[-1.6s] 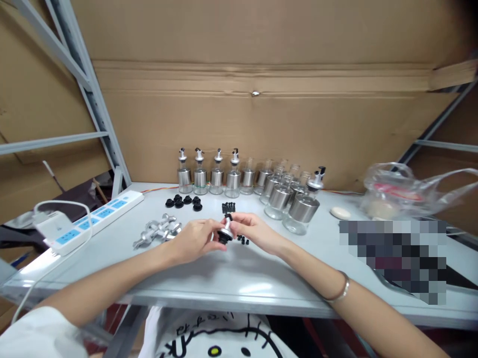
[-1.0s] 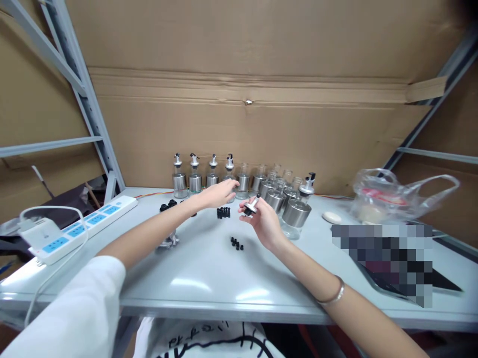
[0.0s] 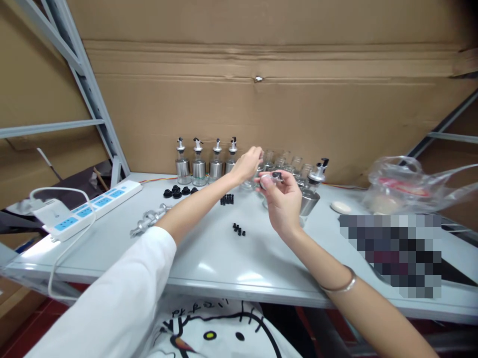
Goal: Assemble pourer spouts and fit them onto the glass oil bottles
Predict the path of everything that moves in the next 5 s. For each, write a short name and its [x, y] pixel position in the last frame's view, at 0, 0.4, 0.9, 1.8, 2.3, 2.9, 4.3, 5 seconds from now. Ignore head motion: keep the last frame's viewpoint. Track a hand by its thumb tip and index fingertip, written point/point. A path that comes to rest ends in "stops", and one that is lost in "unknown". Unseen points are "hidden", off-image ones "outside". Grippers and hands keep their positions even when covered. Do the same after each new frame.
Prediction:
assembled silver and black pourer spout: [270, 179] [277, 188] [240, 196] [218, 191] [215, 195] [211, 204] [253, 150] [248, 149]
glass oil bottle with steel sleeve: [249, 179] [231, 195] [205, 235] [214, 232] [214, 236] [206, 240] [243, 175] [243, 173]
left hand: [261, 160]/[263, 158] [238, 153]/[237, 147] [215, 218]/[204, 196] [220, 263]/[228, 242] [224, 267]/[229, 240] [225, 267]/[222, 243] [225, 252]/[233, 246] [220, 243]/[230, 240]
right hand: [265, 177]/[274, 175] [274, 187]/[289, 170] [244, 198]/[241, 197] [213, 222]/[215, 189] [214, 224]/[218, 199] [215, 222]/[218, 210] [251, 159]/[249, 158] [243, 175]/[241, 173]

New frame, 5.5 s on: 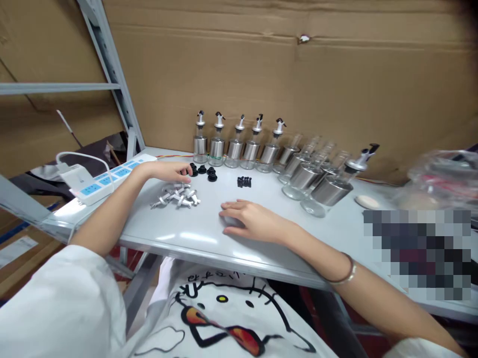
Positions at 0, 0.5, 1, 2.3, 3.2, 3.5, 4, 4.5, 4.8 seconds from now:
silver spout body: hidden [194, 164] [233, 218] [238, 207] stops
small black spout lever: hidden hidden hidden [251, 181] [248, 199] [251, 200] [251, 201] [251, 202] [246, 204]
left hand: [191, 182]/[189, 178] [198, 168]/[196, 167] [240, 229]/[238, 215] [242, 230]/[243, 216] stops
right hand: [223, 232]/[218, 221] [235, 206]/[232, 211] [252, 192]/[254, 197] [254, 182]/[250, 186] [251, 204]/[248, 204] [252, 200]/[250, 200] [253, 203]/[251, 204] [258, 200]/[251, 203] [257, 198]/[251, 201]

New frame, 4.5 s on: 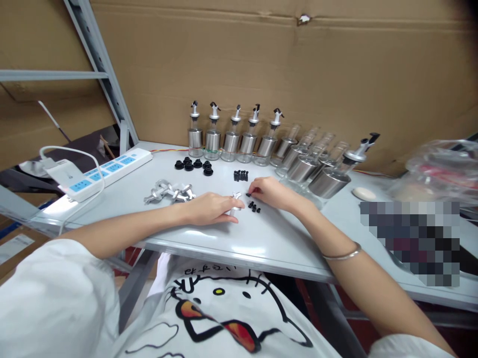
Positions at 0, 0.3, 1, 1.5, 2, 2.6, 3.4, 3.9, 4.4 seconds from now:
small black spout cap: hidden hidden hidden hidden hidden hidden hidden [248, 210] [241, 193]
right hand: [255, 193]/[248, 196] [254, 191]/[248, 194] [252, 191]/[241, 196] [250, 195]/[242, 200] [250, 190]/[241, 195] [240, 193]/[237, 189] [244, 214]/[239, 212] [251, 213]/[243, 212] [245, 201]/[243, 201]

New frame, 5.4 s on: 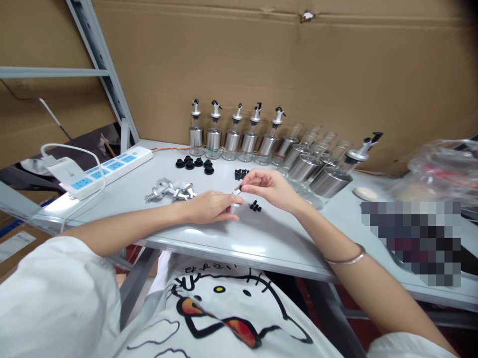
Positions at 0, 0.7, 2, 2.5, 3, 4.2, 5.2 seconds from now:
silver spout body: [236, 194] [237, 195] [238, 200] [240, 202] [241, 203] [240, 204] [238, 197]
small black spout cap: [240, 188] [241, 188] [244, 195] [245, 198] [246, 200] [245, 201] hidden
left hand: [239, 220]/[241, 206] [239, 220]/[242, 207] [238, 225]/[242, 211] [237, 226]/[242, 213] [237, 228]/[243, 215] [237, 228]/[241, 216] [236, 220]/[240, 207]
right hand: [241, 190]/[243, 188] [242, 191]/[246, 188] [245, 197]/[243, 195] [247, 200]/[232, 196] [248, 202]/[237, 200] [244, 201]/[233, 202] [241, 191]/[246, 202]

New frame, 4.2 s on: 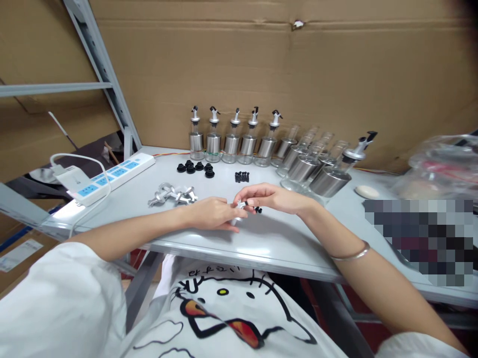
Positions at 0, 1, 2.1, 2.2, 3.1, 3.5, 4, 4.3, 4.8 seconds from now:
silver spout body: [240, 206] [238, 199] [240, 196] [248, 184] [249, 183] [258, 184] [249, 201] [241, 191] [238, 188]
black ribbed stopper: [181, 168] [181, 168] [181, 168] [183, 168] [189, 169] [204, 162] [232, 203] [230, 197] [229, 188]
small black spout cap: [246, 203] hidden [255, 190] [264, 182] [266, 182] [262, 184] [258, 187] [255, 188] hidden
left hand: [238, 230]/[243, 218] [238, 222]/[241, 209] [234, 210]/[238, 196] [214, 167]/[218, 163] [193, 172]/[195, 169] [205, 163]/[202, 162] [232, 189]/[225, 209] [232, 186]/[224, 204] [228, 184]/[235, 196]
right hand: [244, 203]/[234, 204] [241, 193]/[246, 203] [240, 186]/[252, 199] [249, 175]/[261, 190] [252, 174]/[264, 189] [264, 171]/[269, 186] [258, 196]/[259, 203] [244, 194]/[248, 195] [244, 187]/[240, 187]

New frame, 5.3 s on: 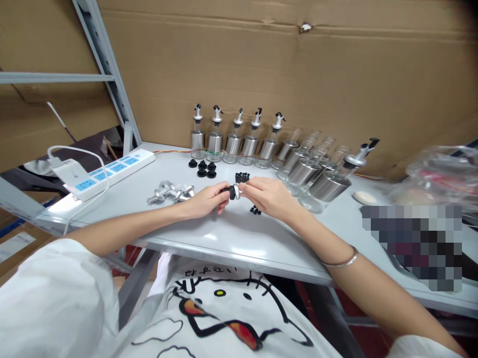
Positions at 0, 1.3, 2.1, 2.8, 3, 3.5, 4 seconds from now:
silver spout body: [237, 192] [233, 198] [237, 191] [238, 194] [238, 194] [234, 205] [231, 213]
black ribbed stopper: [231, 192] [228, 197] [232, 192] [236, 195] [237, 195] [234, 202] [231, 209]
left hand: [236, 192]/[229, 199] [229, 201]/[224, 204] [234, 196]/[226, 200] [234, 200]/[224, 199] [236, 201]/[225, 192] [228, 211]/[243, 204] [225, 216]/[241, 215]
right hand: [243, 192]/[241, 193] [234, 199]/[235, 208] [240, 188]/[239, 187] [236, 203]/[234, 192] [238, 204]/[233, 193] [237, 212]/[236, 205] [237, 217]/[231, 212]

